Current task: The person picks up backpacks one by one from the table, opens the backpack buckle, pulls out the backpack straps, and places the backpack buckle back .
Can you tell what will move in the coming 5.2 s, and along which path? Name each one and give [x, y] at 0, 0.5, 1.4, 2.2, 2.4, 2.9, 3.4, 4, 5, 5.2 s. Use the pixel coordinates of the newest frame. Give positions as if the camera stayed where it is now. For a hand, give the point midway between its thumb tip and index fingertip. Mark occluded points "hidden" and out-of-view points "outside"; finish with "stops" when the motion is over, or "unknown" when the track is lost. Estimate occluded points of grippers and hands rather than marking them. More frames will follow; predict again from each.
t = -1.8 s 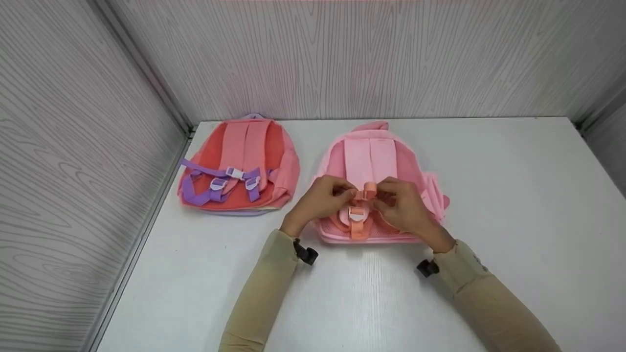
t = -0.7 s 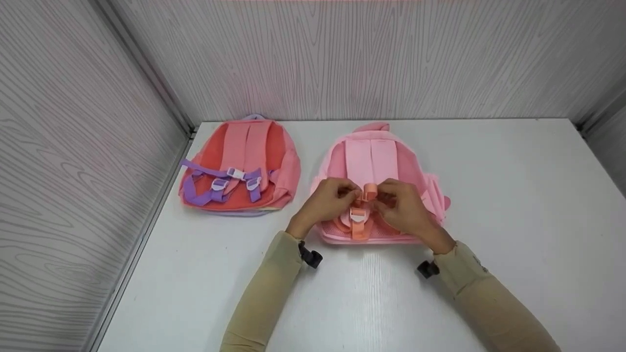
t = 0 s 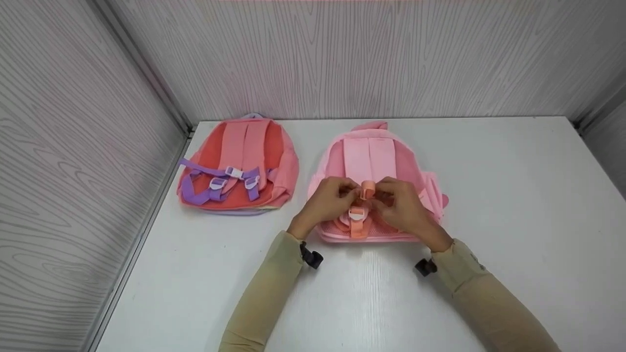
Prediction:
right hand: [362, 194] [362, 193] [361, 195] [362, 193] [362, 194] [363, 188] [354, 182] [349, 181] [357, 178] [358, 178]

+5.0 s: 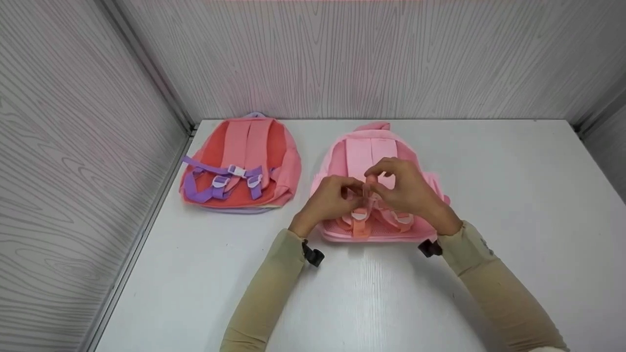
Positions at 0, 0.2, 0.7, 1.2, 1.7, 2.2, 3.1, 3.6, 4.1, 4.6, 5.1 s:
left hand: [362, 191] [363, 191] [363, 193] [364, 193] [363, 193] [363, 194] [363, 193] [364, 192] [367, 190] [373, 190] [381, 191]
right hand: [360, 178] [361, 178] [365, 178] [377, 179] [388, 180] [397, 181] [419, 178] [424, 183] [425, 182] [427, 183] [431, 186]

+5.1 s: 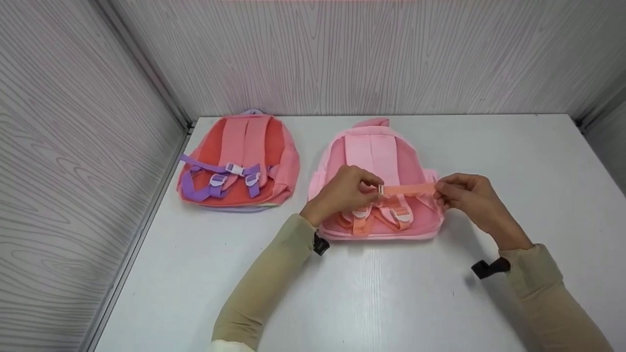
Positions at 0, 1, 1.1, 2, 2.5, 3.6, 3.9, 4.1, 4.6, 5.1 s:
left hand: [380, 188] [398, 188] [399, 189] [411, 188] [419, 186] [428, 187] [429, 187] [428, 188] [425, 190] [423, 190]

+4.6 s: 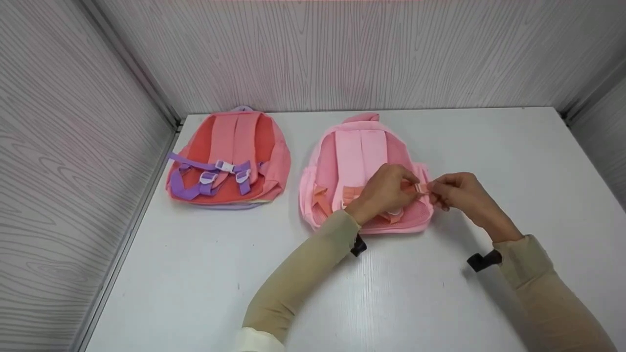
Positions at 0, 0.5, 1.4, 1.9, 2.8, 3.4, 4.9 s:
light pink backpack with orange straps: [365, 176] [365, 175] [365, 176] [365, 176] [366, 177] [366, 176] [390, 173]
left hand: [415, 184] [413, 184] [390, 180] [358, 178] [309, 190] [308, 203] [333, 199]
right hand: [422, 184] [423, 182] [429, 179] [429, 183] [425, 193] [422, 196] [448, 200]

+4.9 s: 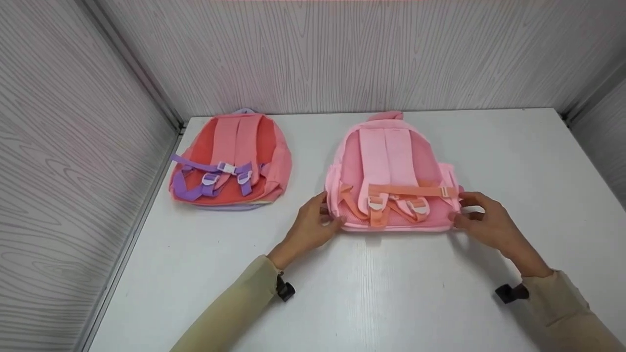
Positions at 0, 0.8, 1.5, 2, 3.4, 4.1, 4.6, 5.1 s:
light pink backpack with orange straps: [390, 174] [420, 169] [444, 162] [465, 156] [486, 153] stops
left hand: [334, 200] [364, 193] [392, 187] [414, 183] [427, 173] [388, 162] [336, 166] [281, 162]
right hand: [448, 200] [477, 195] [503, 188] [528, 185] [563, 172] [471, 155] [403, 167] [354, 169]

